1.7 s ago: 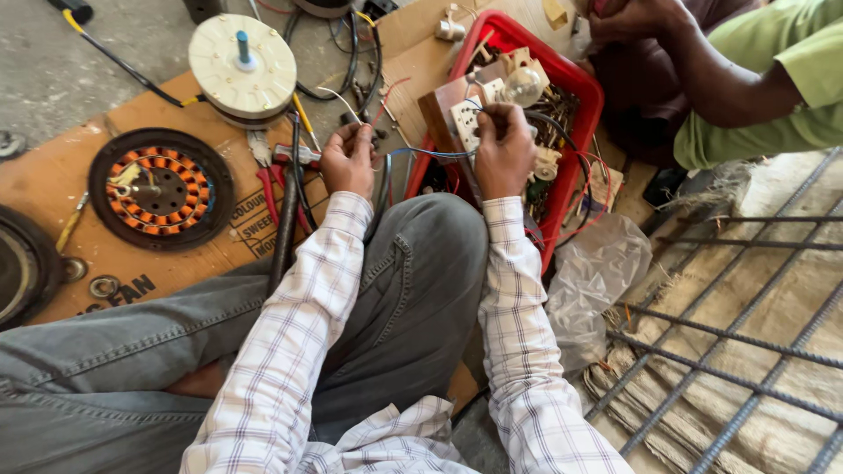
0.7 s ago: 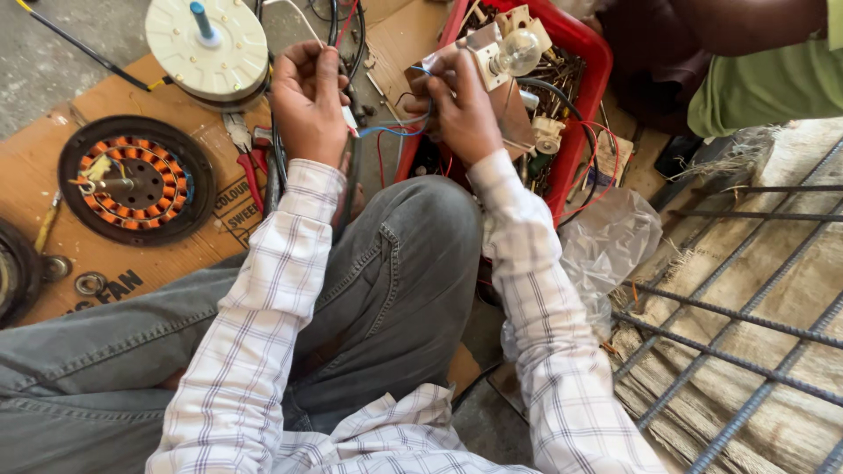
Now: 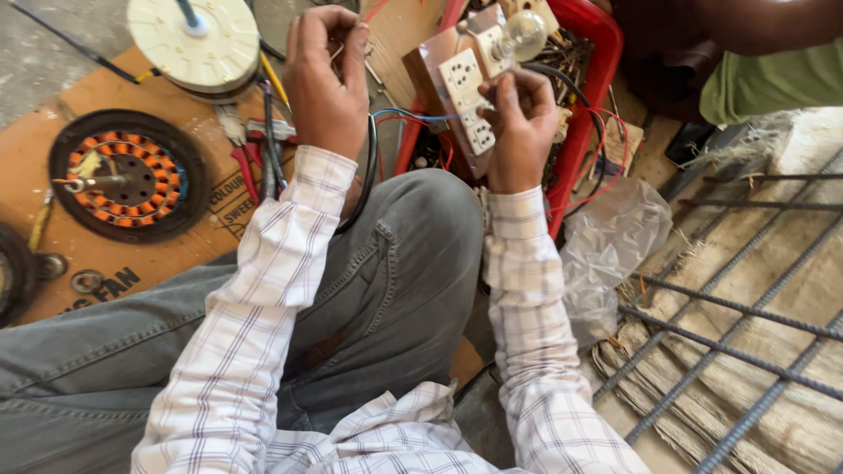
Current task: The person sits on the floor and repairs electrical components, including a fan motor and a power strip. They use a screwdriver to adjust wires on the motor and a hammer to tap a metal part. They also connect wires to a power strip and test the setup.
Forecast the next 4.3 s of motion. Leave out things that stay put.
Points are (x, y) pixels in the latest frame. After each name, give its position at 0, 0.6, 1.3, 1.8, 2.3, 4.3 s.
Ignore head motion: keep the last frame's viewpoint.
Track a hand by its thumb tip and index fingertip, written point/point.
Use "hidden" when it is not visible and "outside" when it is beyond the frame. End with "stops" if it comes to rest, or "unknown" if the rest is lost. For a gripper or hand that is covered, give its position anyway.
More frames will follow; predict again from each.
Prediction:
thin blue wire: (419, 117) (452, 131) (457, 124) (458, 124) (462, 124) (442, 107)
thin white wire: (337, 53) (478, 49) (448, 50) (450, 48) (453, 45) (424, 42)
left hand: (357, 24)/(345, 21) (448, 45)/(442, 37) (432, 47)/(420, 39) (427, 28)/(404, 29) (438, 45)/(431, 39) (411, 42)/(391, 33)
right hand: (505, 78)/(504, 74) (501, 105)/(501, 102) (506, 109)/(506, 106) (510, 118)/(510, 114) (511, 114)/(512, 111) (479, 82)/(481, 76)

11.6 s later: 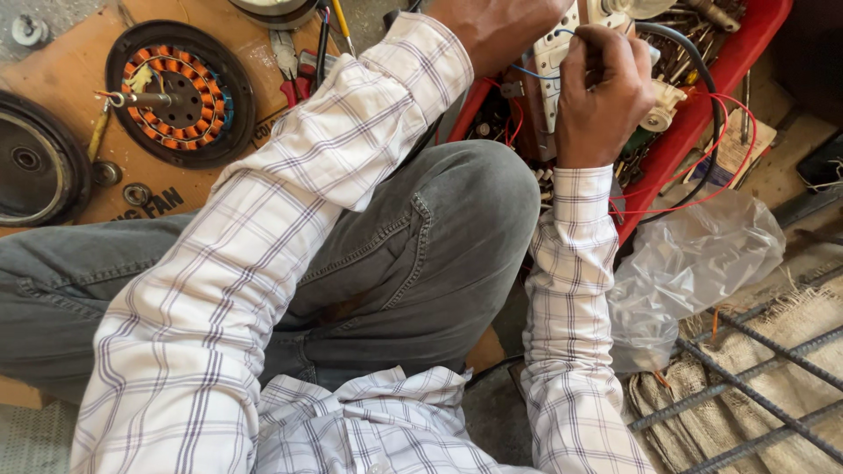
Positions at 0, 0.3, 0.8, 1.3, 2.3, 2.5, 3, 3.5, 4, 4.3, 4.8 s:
cream motor with blue shaft: (274, 8) (274, 8) (274, 8) (274, 8) (274, 8) (274, 8) (274, 8) (274, 8) (274, 8) outside outside
thin blue wire: (540, 76) (539, 77) (541, 79) hidden hidden hidden hidden (236, 79) hidden hidden hidden
right hand: (580, 37)/(586, 32) (578, 38)/(584, 33) (577, 42)/(583, 37) (585, 45)/(591, 34) outside outside outside outside outside outside outside

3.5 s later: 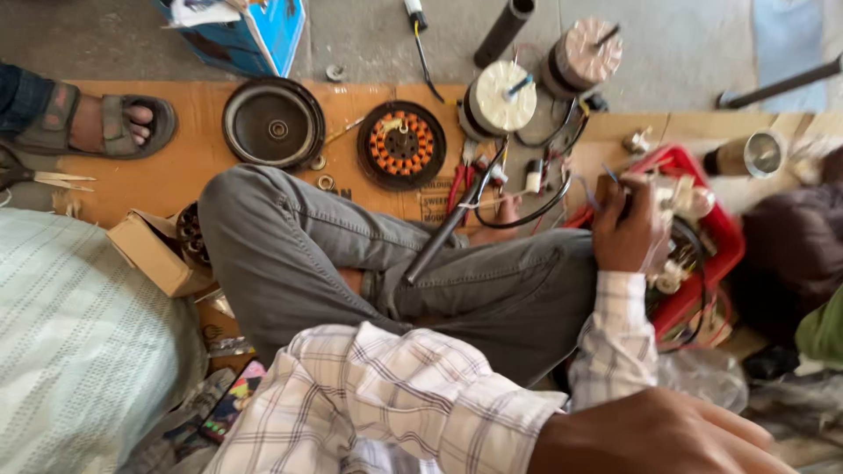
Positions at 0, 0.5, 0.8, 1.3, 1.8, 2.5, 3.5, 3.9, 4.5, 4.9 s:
hammer with dark metal handle: (452, 221) (452, 221) (452, 221) (452, 221) (452, 221) (452, 221) (452, 221) (454, 204) (491, 171) (477, 191)
cream motor with blue shaft: (501, 100) (501, 100) (494, 73) (495, 76) (497, 72) (500, 71) (507, 91) stops
thin blue wire: (589, 195) hidden hidden hidden hidden hidden (557, 118) (557, 118) hidden hidden
left hand: outside (473, 209)/(444, 197) (381, 127)/(376, 148) (369, 112)/(377, 136) (305, 102)/(322, 103) (304, 102)/(328, 110) (402, 120)/(386, 93) (406, 115)/(403, 96) (393, 93)/(390, 91) (378, 91)/(381, 90)
right hand: (619, 184)/(621, 181) (536, 96)/(532, 62) (526, 55)/(520, 50) (514, 45)/(530, 67) (519, 60)/(513, 52) (513, 44)/(531, 43) (513, 96)/(529, 76) (440, 184)/(472, 167) (458, 186)/(494, 153) (468, 182)/(484, 162)

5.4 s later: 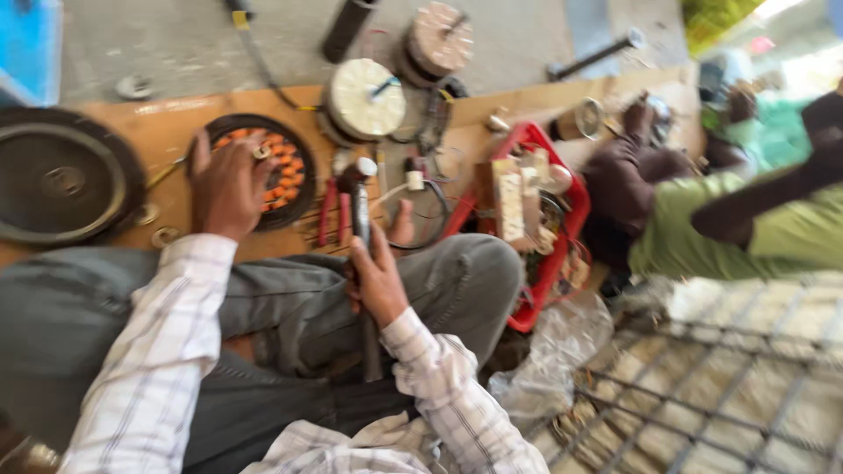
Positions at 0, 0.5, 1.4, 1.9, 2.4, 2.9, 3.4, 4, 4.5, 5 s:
hammer with dark metal handle: (362, 250) (348, 270) (363, 300) stops
looped black cable with thin leads: (428, 134) (428, 134) (428, 134) (428, 134) (428, 134) (428, 134) (428, 134) (428, 134) (432, 141) (495, 183)
left hand: (267, 160)/(256, 143) (268, 157)/(244, 151) (307, 178)/(293, 162) (295, 185)/(279, 170) (288, 169)/(272, 155) (286, 176)/(277, 164) (357, 159)/(347, 146) (465, 194)/(480, 182) (460, 177)/(464, 179) (541, 131)/(556, 128)
right hand: (354, 246)/(359, 223) (330, 274)/(353, 228) (357, 167)/(393, 120) (478, 110)/(452, 131) (468, 191)/(476, 186) (564, 200)/(553, 201) (566, 245)/(558, 246) (526, 231)/(529, 226) (547, 227)/(547, 218) (566, 124)/(549, 110)

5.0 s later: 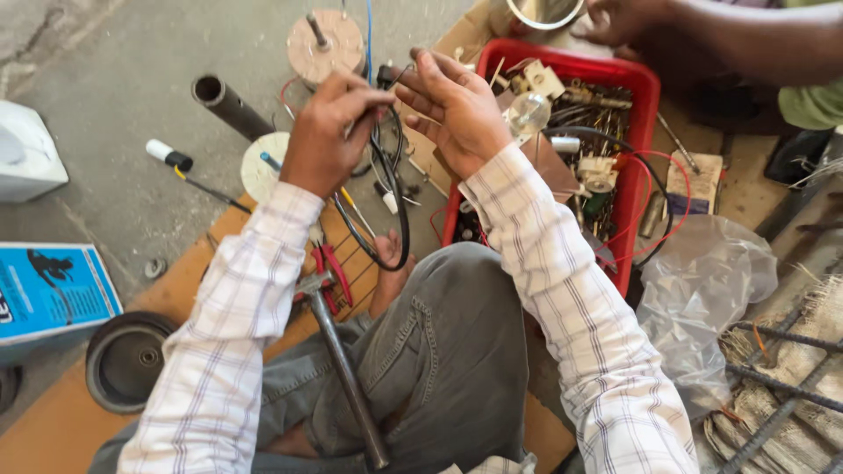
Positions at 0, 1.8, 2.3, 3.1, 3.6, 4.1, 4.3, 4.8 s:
looped black cable with thin leads: (386, 198) (446, 220) (450, 217) (431, 240) (438, 237) hidden hidden hidden
right hand: (429, 62)/(414, 54) (526, 156)/(529, 151) (516, 158)/(521, 159) (502, 165)/(509, 165) (496, 172)/(503, 175) (473, 137)/(482, 136) (472, 140)/(480, 139) (471, 135)/(479, 132)

